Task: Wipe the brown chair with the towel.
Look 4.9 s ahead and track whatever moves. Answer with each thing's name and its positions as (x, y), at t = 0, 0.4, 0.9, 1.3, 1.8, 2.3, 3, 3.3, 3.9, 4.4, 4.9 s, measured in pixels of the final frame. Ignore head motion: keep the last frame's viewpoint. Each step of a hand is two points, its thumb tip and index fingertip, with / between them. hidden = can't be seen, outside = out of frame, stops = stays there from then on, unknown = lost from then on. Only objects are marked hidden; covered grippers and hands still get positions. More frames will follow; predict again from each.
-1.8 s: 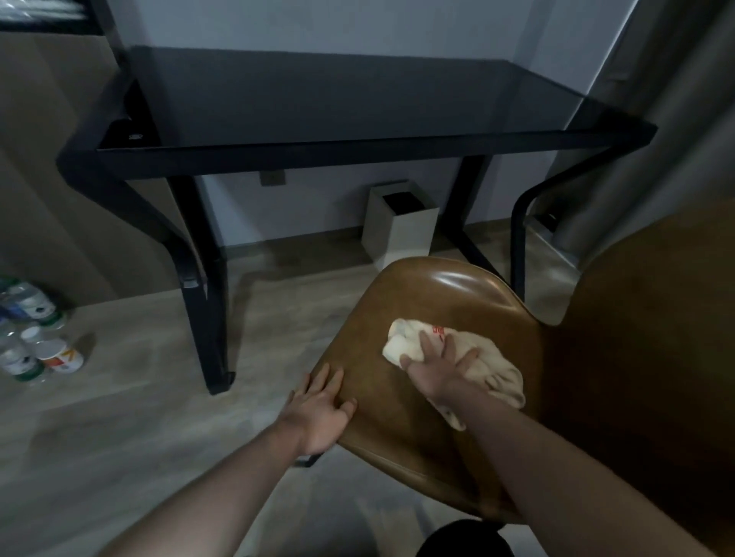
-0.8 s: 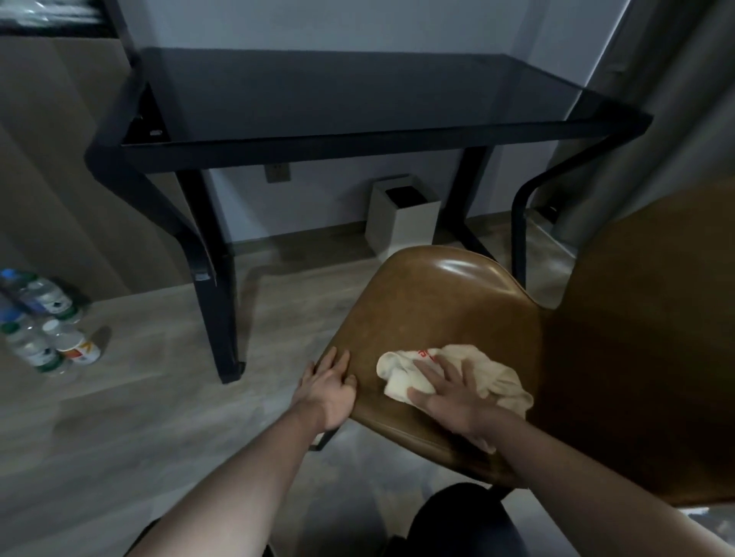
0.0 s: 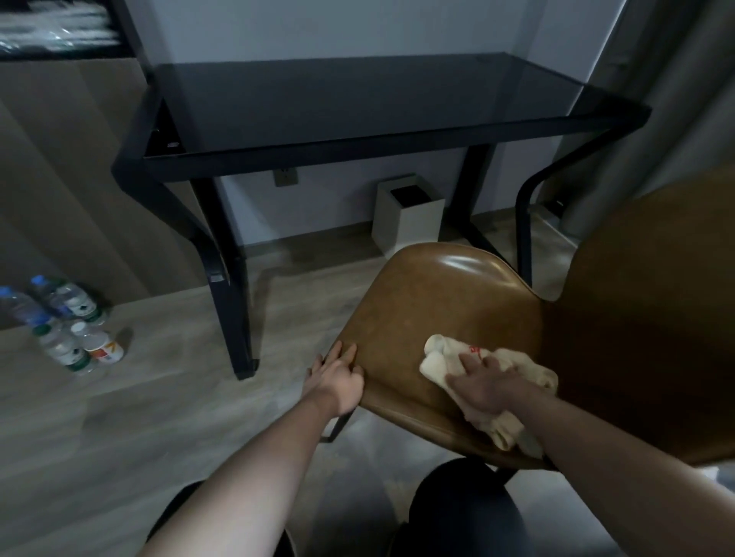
cream towel with red lettering: (491, 384) (470, 411) (402, 326) (492, 315) (468, 404) (417, 347) (505, 245) outside outside outside (490, 298)
brown leather chair: (540, 356) (544, 362) (531, 348) (526, 343) (546, 341) (522, 315) (600, 360) (635, 382) (547, 347) (493, 293) (509, 282)
left hand: (359, 361)/(352, 342) (360, 384)/(334, 371) (349, 373)/(326, 352) (344, 364)/(329, 340) (365, 370)/(343, 349) (346, 325)/(323, 303) (346, 324)/(365, 296) (704, 404)/(613, 289) (548, 306)/(536, 276) (456, 259)/(458, 240) (443, 270)/(462, 265)
right hand: (443, 368)/(458, 356) (422, 400)/(432, 377) (356, 334)/(365, 312) (449, 309)/(477, 293) (421, 392)/(432, 373) (372, 334)/(384, 325) (538, 192)/(518, 182) outside outside (708, 139)/outside (556, 266)/(542, 280)

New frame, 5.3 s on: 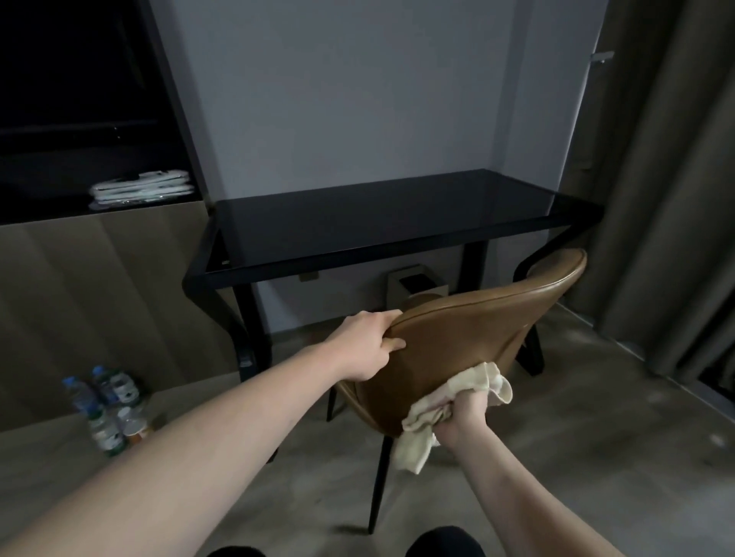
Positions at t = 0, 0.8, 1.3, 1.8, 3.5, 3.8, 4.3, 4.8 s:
cream towel with red lettering: (448, 404) (444, 389) (452, 387) (482, 344) (433, 421) (501, 351) (505, 351) (479, 388)
brown leather chair: (442, 350) (453, 345) (447, 348) (440, 356) (435, 354) (427, 364) (418, 361) (423, 354)
left hand: (406, 336)/(412, 332) (483, 277)/(434, 317) (480, 281)/(424, 306) (474, 280)/(447, 333) (440, 288)/(398, 335) (433, 286)/(404, 339) (482, 289)/(428, 322) (476, 290)/(421, 322)
right hand: (472, 361)/(449, 369) (460, 376)/(457, 390) (493, 352)/(454, 360) (502, 336)/(469, 337) (442, 421)/(463, 425) (550, 313)/(502, 318) (536, 322)/(489, 334) (515, 338)/(472, 359)

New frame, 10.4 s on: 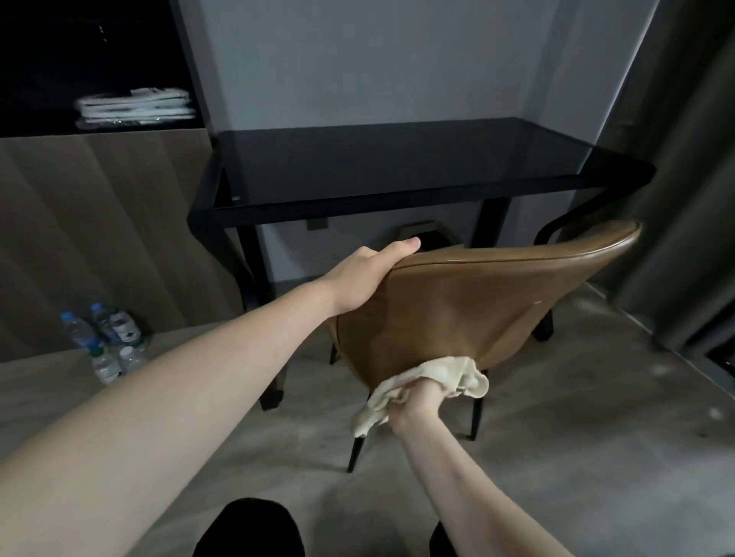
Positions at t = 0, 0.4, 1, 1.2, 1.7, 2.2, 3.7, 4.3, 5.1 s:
cream towel with red lettering: hidden (366, 415) (362, 413) (376, 402) (459, 366) (549, 310) (485, 375) (468, 389) (548, 294)
brown leather chair: (450, 316) (393, 296) (396, 297) (434, 312) (531, 343) (548, 337) (658, 260) (601, 250) (558, 327)
left hand: (418, 235)/(423, 292) (410, 234)/(389, 289) (406, 235)/(394, 289) (406, 237)/(396, 289) (576, 224)/(497, 265) (588, 241)/(537, 274) (560, 242)/(528, 262) (543, 233)/(472, 264) (536, 218)/(474, 257)

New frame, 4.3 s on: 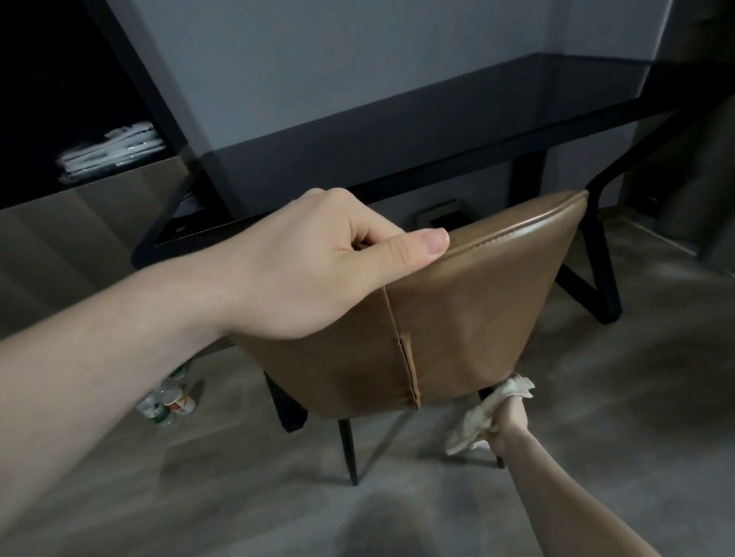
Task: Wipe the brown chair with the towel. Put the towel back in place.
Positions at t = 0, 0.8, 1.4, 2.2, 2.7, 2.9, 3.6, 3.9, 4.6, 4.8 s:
cream towel with red lettering: (487, 413) (528, 311) (519, 315) (418, 362) (418, 368) (391, 369) hidden outside outside outside
brown leather chair: (402, 324) hidden outside outside hidden outside hidden hidden hidden hidden
left hand: (452, 232)/(382, 287) (422, 210)/(337, 294) (287, 234)/(245, 301) (277, 238)/(210, 292) (286, 238)/(244, 304) (284, 234)/(276, 303) outside outside outside outside
right hand: (502, 385)/(487, 386) (541, 252)/(502, 272) (543, 263)/(521, 289) (454, 290)/(416, 295) (469, 292)/(424, 287) (445, 282)/(409, 281) unknown

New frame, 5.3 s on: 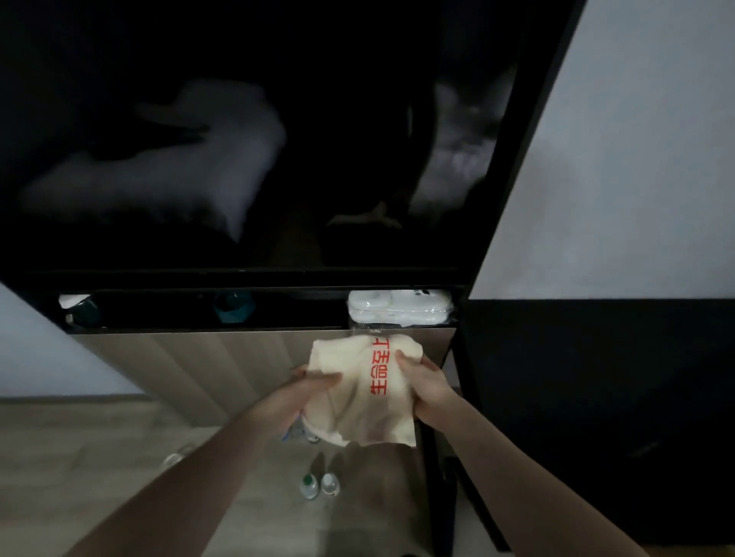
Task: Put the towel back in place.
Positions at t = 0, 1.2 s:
cream towel with red lettering: (363, 389) (302, 315)
left hand: (344, 386)/(338, 383) (291, 329)/(293, 304)
right hand: (392, 356)/(389, 357) (315, 326)/(324, 289)

